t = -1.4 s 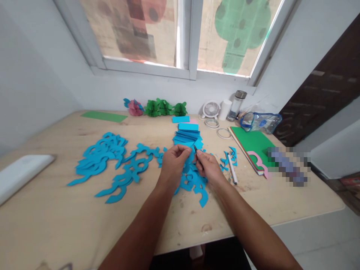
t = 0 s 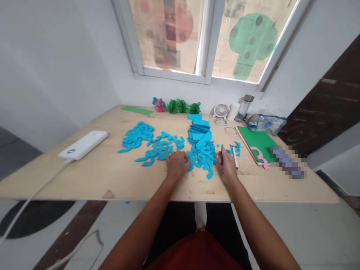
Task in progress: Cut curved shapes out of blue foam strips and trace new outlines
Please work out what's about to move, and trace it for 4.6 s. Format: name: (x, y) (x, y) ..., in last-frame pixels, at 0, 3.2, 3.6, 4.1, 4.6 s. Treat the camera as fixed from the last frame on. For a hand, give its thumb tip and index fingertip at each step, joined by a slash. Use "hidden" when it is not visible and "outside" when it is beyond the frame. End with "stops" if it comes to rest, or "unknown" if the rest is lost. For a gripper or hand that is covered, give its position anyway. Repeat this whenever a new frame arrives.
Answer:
small scissors: (222, 156) (218, 155) (222, 152) (235, 147) (238, 148)
right hand: (223, 149)/(217, 155) (212, 155)/(212, 159) (216, 154)/(215, 157) (232, 149)/(233, 147) (235, 151)/(237, 149)

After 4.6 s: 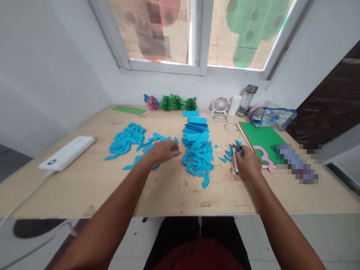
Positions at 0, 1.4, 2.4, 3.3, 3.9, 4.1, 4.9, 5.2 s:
small scissors: (239, 149) (239, 151) (246, 158) stops
left hand: (178, 153)/(174, 154) (167, 158)/(162, 161) (189, 167)/(190, 166) (185, 168)/(185, 171) (153, 157)/(154, 159) (146, 156)/(148, 157) (189, 170)/(189, 171) (188, 172)/(189, 174)
right hand: (236, 152)/(238, 149) (237, 154)/(240, 151) (204, 166)/(204, 166) (194, 172)/(196, 169) (197, 172)/(199, 169) (197, 170)/(198, 168) stops

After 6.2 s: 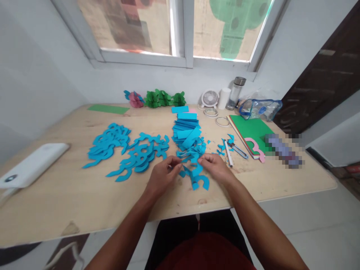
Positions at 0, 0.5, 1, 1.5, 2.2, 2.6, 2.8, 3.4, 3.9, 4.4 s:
pile of blue foam scraps: (191, 161) (191, 161) (190, 160) (191, 163) (190, 164) (187, 164) (192, 165) (234, 154) (241, 156) (241, 156)
left hand: (181, 165)/(182, 166) (190, 162)/(191, 168) (150, 152)/(144, 159) (183, 158)/(183, 152) (185, 170)/(188, 166) (186, 169)/(187, 168) (189, 163)/(188, 161) (158, 164)/(166, 160) (143, 157)/(153, 153) (184, 147)/(183, 143)
right hand: (197, 161)/(202, 170) (202, 168)/(209, 176) (190, 158)/(193, 148) (198, 166)/(196, 161) (187, 173)/(189, 158) (190, 168)/(188, 163) (198, 163)/(192, 162) (244, 160)/(241, 151) (212, 161)/(208, 152) (184, 170)/(184, 164)

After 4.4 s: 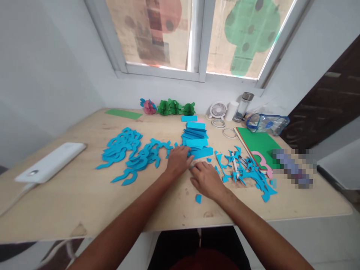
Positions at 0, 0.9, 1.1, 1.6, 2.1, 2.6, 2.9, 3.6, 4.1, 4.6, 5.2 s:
pile of curved blue foam cutouts: (143, 159) (143, 159) (143, 159) (143, 159) (143, 159) (136, 162) (140, 168) (149, 157) stops
blue foam strip: (201, 153) (199, 152) (197, 150) (196, 151) (201, 147) (203, 147) (202, 148) (199, 150) (197, 152) (197, 151) (194, 154)
curved blue foam template: hidden hidden hidden hidden hidden hidden hidden hidden hidden (150, 168) (185, 144)
left hand: (192, 156)/(191, 152) (191, 152)/(189, 152) (195, 152)/(192, 154) (196, 153)/(194, 157) (181, 145)/(181, 150) (166, 159)/(169, 153) (143, 168)/(144, 158) (156, 164)/(154, 163) (155, 171)/(150, 173) (155, 170)/(152, 173) (182, 147)/(183, 143)
right hand: (191, 179)/(191, 173) (208, 155)/(209, 160) (204, 154)/(208, 161) (197, 153)/(198, 161) (204, 150)/(204, 159) (205, 150)/(204, 159) (204, 150)/(204, 159) (201, 153)/(201, 163) (199, 155)/(199, 164) stops

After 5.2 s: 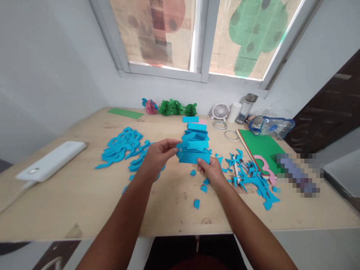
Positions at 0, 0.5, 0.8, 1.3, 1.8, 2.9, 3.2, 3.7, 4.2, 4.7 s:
blue foam strip: (194, 157) (198, 156) (199, 157) (199, 157) (201, 156) (201, 165) (197, 160) (196, 158) (198, 161) (197, 161)
curved blue foam template: (184, 147) (195, 152) (197, 154) (197, 155) (199, 151) (200, 161) stops
left hand: (182, 150)/(183, 145) (190, 156)/(192, 154) (191, 159)/(193, 157) (191, 159)/(193, 157) (193, 159)/(196, 161) (199, 162)/(194, 167) (195, 158)/(191, 161) (195, 157)/(192, 162) (197, 159)/(194, 166) (197, 158)/(193, 165)
right hand: (196, 159)/(199, 170) (200, 156)/(202, 167) (200, 155)/(203, 167) (200, 154)/(204, 168) (201, 154)/(204, 167) (200, 155)/(205, 166) (199, 156)/(202, 166) stops

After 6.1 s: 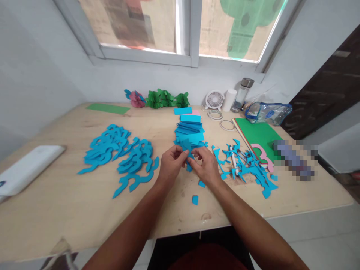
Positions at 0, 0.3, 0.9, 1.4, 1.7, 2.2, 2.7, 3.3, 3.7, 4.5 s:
blue foam strip: (187, 154) (190, 155) (188, 156) (184, 152) (190, 153) (192, 155) (193, 155) (192, 155) (195, 159) (191, 163)
left hand: (190, 152)/(185, 157) (190, 150)/(187, 155) (193, 153)/(190, 150) (183, 150)/(178, 143) (189, 152)/(186, 146) (191, 154)/(192, 151) (191, 153)/(191, 152) (191, 154)/(191, 153) (193, 156)/(193, 154) (189, 150)/(189, 156)
right hand: (190, 158)/(190, 157) (189, 158)/(192, 156) (189, 158)/(194, 158) (192, 156)/(196, 156) (194, 154)/(198, 155) (195, 155)/(197, 155) (194, 156)/(197, 156) (195, 156)/(196, 156) (199, 149)/(203, 159) (193, 153)/(202, 163)

